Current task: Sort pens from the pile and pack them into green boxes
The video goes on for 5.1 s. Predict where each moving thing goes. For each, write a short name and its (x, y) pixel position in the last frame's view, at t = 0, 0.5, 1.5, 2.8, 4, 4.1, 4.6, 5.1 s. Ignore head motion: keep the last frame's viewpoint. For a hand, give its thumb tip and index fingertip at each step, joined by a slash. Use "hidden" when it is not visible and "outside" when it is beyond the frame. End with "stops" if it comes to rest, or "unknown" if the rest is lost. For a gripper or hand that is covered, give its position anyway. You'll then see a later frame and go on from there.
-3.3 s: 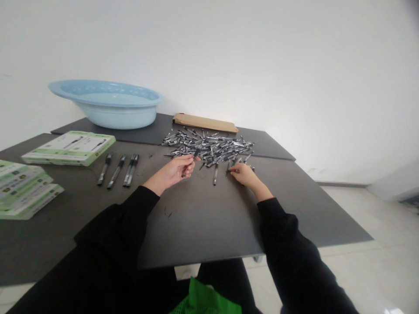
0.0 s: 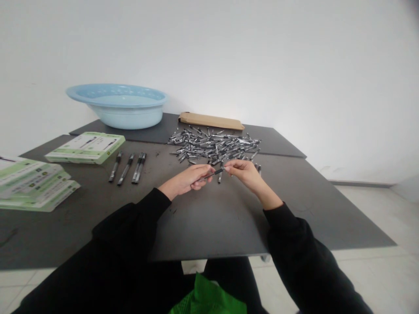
black gel pen with clear barrel: (211, 174) (212, 174) (212, 171) (177, 158) (198, 167) (197, 167) (156, 155) (122, 165)
clear and black pen cap: hidden hidden hidden (210, 146) (210, 161) (209, 161) hidden hidden
left hand: (214, 169)/(214, 174) (215, 171)/(212, 176) (214, 169)/(210, 177) (187, 153)/(185, 158) (202, 165)/(198, 171) (201, 165)/(198, 171) (160, 155)/(161, 160) (126, 164)/(127, 166)
right hand: (225, 169)/(225, 168) (224, 169)/(224, 168) (222, 164)/(224, 167) (211, 151)/(206, 145) (209, 159)/(213, 157) (209, 159)/(213, 157) (215, 155)/(214, 154) (206, 170)/(200, 170)

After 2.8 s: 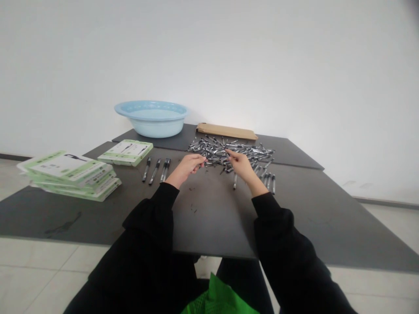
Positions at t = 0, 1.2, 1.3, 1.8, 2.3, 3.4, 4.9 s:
black gel pen with clear barrel: (200, 163) (217, 172) (217, 172) (182, 160) (154, 167) hidden (159, 172)
clear and black pen cap: (227, 154) (227, 167) (226, 168) hidden hidden hidden hidden
left hand: (208, 159)/(206, 164) (220, 170)/(216, 176) (219, 170)/(216, 176) (185, 160)/(185, 164) (157, 166)/(156, 168) (172, 162)/(163, 157) (192, 183)/(195, 179)
right hand: (228, 158)/(223, 153) (227, 165)/(230, 164) (227, 165)/(230, 164) (232, 162)/(231, 161) (223, 175)/(217, 175) (221, 179)/(214, 180) (205, 134)/(206, 134)

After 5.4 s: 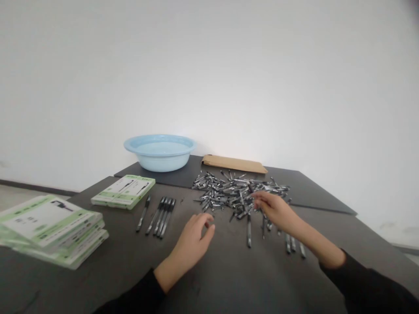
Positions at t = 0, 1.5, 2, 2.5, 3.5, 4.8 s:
black gel pen with clear barrel: hidden (194, 221) (195, 228) (207, 225) (255, 251) (259, 256)
thin pen ink refill: hidden hidden hidden (267, 159) (292, 241) (287, 247)
left hand: (213, 226)/(215, 223) (208, 218)/(207, 231) (209, 222)/(208, 238) (209, 224)/(213, 226) (261, 249)/(266, 259) (264, 255)/(269, 265)
right hand: (255, 200)/(249, 200) (259, 175)/(259, 176) unknown

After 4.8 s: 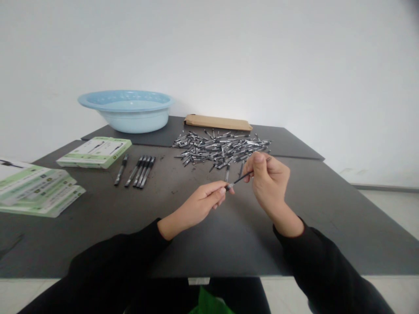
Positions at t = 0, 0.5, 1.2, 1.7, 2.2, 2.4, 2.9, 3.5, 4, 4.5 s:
black gel pen with clear barrel: (223, 190) (175, 164) (181, 162) (184, 161) (212, 182) (212, 182) (212, 180) (210, 185) (209, 191) (208, 180)
left hand: (227, 189)/(233, 196) (180, 150)/(186, 153) (185, 154)/(191, 159) (187, 156)/(193, 162) (217, 183)/(220, 189) (217, 182)/(219, 190) (216, 182)/(218, 189) (215, 183)/(215, 189) (214, 177)/(221, 189) (208, 174)/(210, 180)
right hand: (257, 154)/(247, 172) (225, 161)/(220, 162) (204, 160)/(207, 159) (208, 166)/(207, 167) (234, 164)/(232, 162) (228, 169)/(225, 166) (226, 171)/(223, 168) (219, 176)/(217, 174) (224, 170)/(220, 171) (226, 168)/(223, 170)

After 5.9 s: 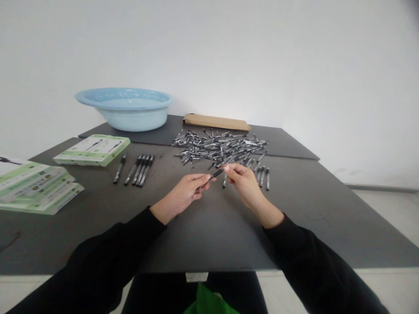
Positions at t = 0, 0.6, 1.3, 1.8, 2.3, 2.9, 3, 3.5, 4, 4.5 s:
black gel pen with clear barrel: (210, 179) (214, 176) (173, 159) (176, 162) (183, 167) (203, 174) stops
clear and black pen cap: hidden hidden hidden (209, 157) (218, 165) (224, 159) (224, 157) (220, 161) (216, 166) (214, 165)
left hand: (214, 177)/(214, 183) (213, 177)/(213, 186) (176, 156)/(179, 159) (179, 156)/(183, 161) (187, 162)/(190, 167) (206, 173)/(208, 176) (206, 174)/(209, 177) (206, 174)/(210, 178) (207, 175)/(212, 178) (204, 174)/(208, 178)
right hand: (224, 168)/(221, 168) (224, 167)/(223, 172) (225, 162)/(218, 161) (209, 158)/(211, 160) (219, 166)/(220, 168) (227, 158)/(225, 157) (227, 156)/(228, 155) (226, 158)/(228, 157) (219, 163)/(223, 163) (216, 162)/(220, 162)

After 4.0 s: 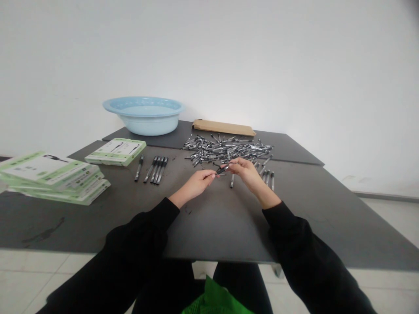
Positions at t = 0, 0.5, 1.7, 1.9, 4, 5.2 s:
black gel pen with clear barrel: (215, 174) (213, 173) (148, 169) (150, 169) (147, 172) hidden
left hand: (217, 176)/(220, 178) (214, 174)/(217, 178) (157, 162)/(148, 155) (160, 165)/(152, 161) (69, 141)/(26, 141) (138, 213)/(148, 214)
right hand: (228, 164)/(231, 165) (226, 164)/(228, 164) (228, 174)/(223, 175) (229, 173)/(224, 174) (228, 177)/(225, 178) unknown

